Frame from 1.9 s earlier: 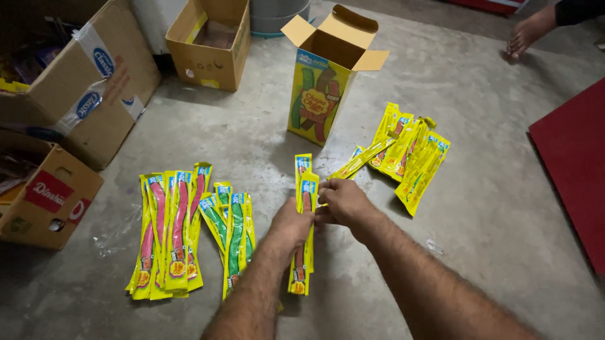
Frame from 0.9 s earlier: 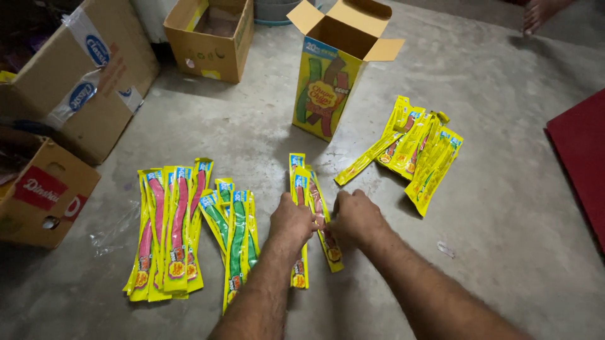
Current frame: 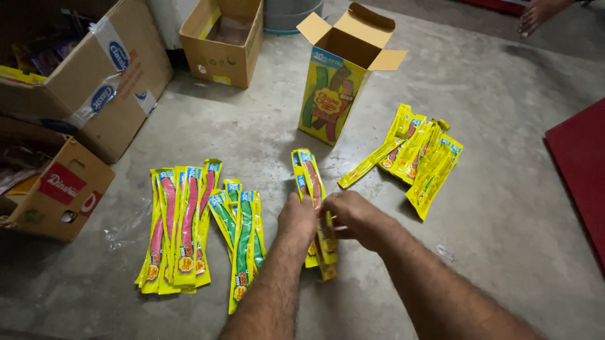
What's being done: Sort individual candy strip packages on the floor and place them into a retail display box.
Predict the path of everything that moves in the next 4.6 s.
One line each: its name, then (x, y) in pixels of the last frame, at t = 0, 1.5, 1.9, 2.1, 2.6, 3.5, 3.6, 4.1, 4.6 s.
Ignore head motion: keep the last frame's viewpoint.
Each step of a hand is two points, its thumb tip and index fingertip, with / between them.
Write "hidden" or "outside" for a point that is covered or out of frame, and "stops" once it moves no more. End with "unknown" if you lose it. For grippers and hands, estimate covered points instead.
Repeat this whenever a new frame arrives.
bunch of brown candy strips: (304, 210) (301, 206) (300, 208) (299, 206) (295, 207) (289, 209) (290, 209) (289, 205) (291, 223)
brown candy strip in yellow wrapper: (319, 212) (314, 210) (311, 213) (311, 214) (307, 215) (300, 217) (301, 216) (309, 209) (314, 180)
pink candy strip in yellow wrapper: (371, 162) (332, 199) (325, 200) (321, 200) (316, 201) (315, 199) (310, 198) (299, 202) (305, 222)
left hand: (307, 196)/(300, 201) (313, 200)/(302, 193) (310, 205)/(298, 197) (309, 205)/(297, 197) (305, 212)/(291, 198) (291, 206)/(280, 197) (294, 193)/(284, 197) (301, 199)/(290, 193) (309, 208)/(290, 188)
right hand: (324, 208)/(319, 213) (328, 215)/(341, 203) (316, 220)/(340, 199) (317, 226)/(333, 211) (313, 227)/(329, 216) (311, 228)/(325, 217) (309, 230)/(323, 217) (308, 212)/(314, 209) (309, 228)/(311, 211)

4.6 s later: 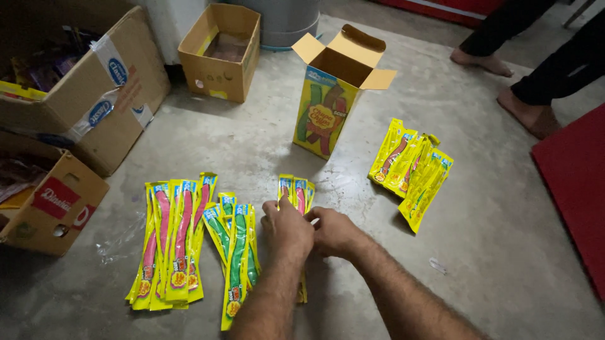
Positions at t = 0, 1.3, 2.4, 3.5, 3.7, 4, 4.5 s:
bunch of brown candy strips: (287, 236) (276, 231) stops
brown candy strip in yellow wrapper: (310, 194) (301, 203) (301, 203) (301, 203) (301, 203) (301, 203) hidden
pile of mixed candy strips: (410, 170) (419, 166) (380, 186) (391, 182) (388, 181) (382, 182) (359, 208)
left hand: (305, 222)/(286, 202) (385, 181)/(373, 168) (370, 200)/(354, 198) (371, 187)/(355, 178) (370, 194)/(359, 171) (369, 202)/(354, 179) (349, 217)/(326, 177)
right hand: (305, 242)/(306, 225) (399, 196)/(413, 177) (376, 213)/(374, 203) (378, 194)/(396, 175) (377, 199)/(389, 177) (375, 205)/(378, 180) (360, 225)/(358, 210)

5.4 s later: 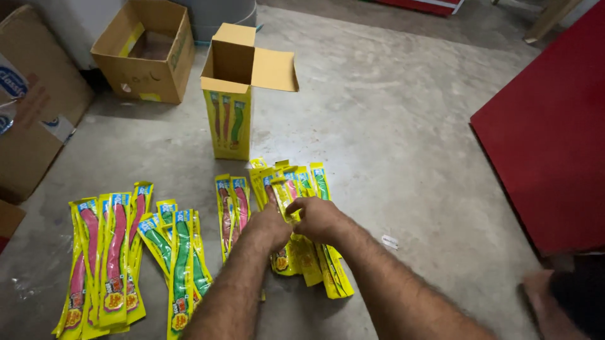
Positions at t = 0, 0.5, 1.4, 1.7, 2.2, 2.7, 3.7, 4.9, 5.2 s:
pile of mixed candy strips: (301, 225) (311, 208) (313, 210) (312, 210) (310, 220) stops
stack of brown candy strips: hidden hidden hidden hidden (288, 194) (290, 201) (297, 200) (269, 218) (271, 231)
left hand: (292, 227)/(263, 188) (279, 223)/(272, 202) (303, 219)/(287, 210) (299, 224)/(288, 217) (284, 194)/(275, 195) (295, 195)/(276, 188) (286, 198)/(286, 209) (273, 174)/(259, 182) (276, 187)/(276, 196)
right hand: (296, 232)/(289, 213) (303, 212)/(308, 197) (308, 230)/(310, 204) (306, 232)/(304, 209) (297, 205)/(294, 207) (293, 199)/(294, 197) (297, 188)/(288, 191) (274, 188)/(279, 192) (280, 187)/(279, 184)

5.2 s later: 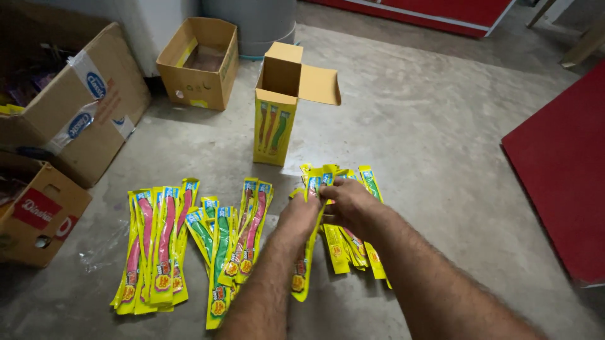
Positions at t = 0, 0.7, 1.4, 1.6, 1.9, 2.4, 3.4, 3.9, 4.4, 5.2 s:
stack of brown candy strips: (307, 231) (287, 209) (287, 216) (290, 216) (291, 225) (303, 239) (276, 237) stops
left hand: (314, 191)/(311, 200) (278, 184)/(282, 194) (262, 190)/(258, 195) (261, 188)/(259, 192) (291, 213)/(286, 209) (305, 232)/(298, 232) (287, 221)/(276, 214) (274, 215)/(278, 211) (288, 214)/(272, 210) (282, 200)/(273, 216)
right hand: (320, 189)/(319, 188) (294, 210)/(294, 201) (296, 216)/(297, 210) (302, 216)/(298, 213) (301, 224)/(299, 223) (310, 237)/(311, 235) (286, 224)/(292, 210) (294, 222)/(295, 221) (293, 221)/(291, 222) (293, 220)/(291, 216)

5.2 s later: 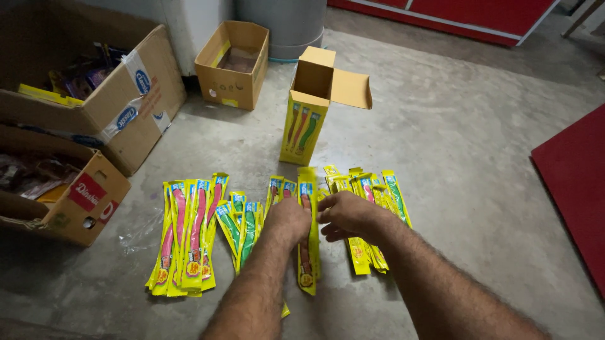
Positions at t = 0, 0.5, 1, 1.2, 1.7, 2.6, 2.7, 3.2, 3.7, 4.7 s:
stack of brown candy strips: (306, 231) (308, 243) (310, 197) stops
left hand: (307, 198)/(297, 214) (308, 211)/(304, 200) (328, 207)/(328, 199) (339, 206)/(336, 202) (344, 206)/(340, 204) (344, 196)/(334, 202) (344, 193)/(335, 201) (349, 190)/(340, 194) (348, 190)/(337, 193) (345, 185)/(337, 189)
right hand: (318, 219)/(315, 215) (336, 208)/(328, 199) (354, 205)/(346, 198) (355, 203)/(349, 197) (359, 207)/(353, 201) (352, 204)/(347, 203) (353, 201)/(349, 201) (352, 193)/(351, 197) (353, 195)/(352, 194) (347, 194)/(347, 191)

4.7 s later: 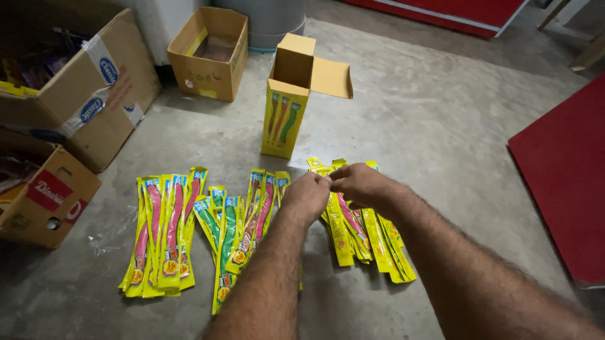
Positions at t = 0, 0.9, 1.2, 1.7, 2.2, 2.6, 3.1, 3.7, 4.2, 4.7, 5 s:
pink candy strip in yellow wrapper: (337, 222) (337, 222) (337, 222) (337, 222) (335, 215) (342, 211) (334, 202) (325, 209) (326, 214) (327, 206) (330, 210)
pink candy strip in yellow wrapper: (350, 217) (350, 217) (350, 217) (350, 217) (350, 217) (350, 217) (350, 217) (351, 213) (345, 198) (327, 181) (330, 180)
left hand: (326, 178)/(319, 181) (324, 181)/(318, 180) (327, 184)/(322, 184) (329, 181)/(320, 186) (329, 176)/(325, 183) (333, 170)/(325, 175) (334, 188)/(318, 179) (333, 198)/(311, 182) (320, 195)/(312, 185) (326, 184)/(308, 174) (332, 190)/(315, 179)
right hand: (328, 186)/(328, 184) (328, 185)/(335, 175) (334, 185)/(333, 177) (334, 185)/(331, 179) (329, 186)/(325, 189) (334, 200)/(334, 182) (339, 193)/(335, 180) (339, 205)/(330, 195) (340, 196)/(339, 191) (345, 188)/(342, 185) (354, 211)/(344, 202)

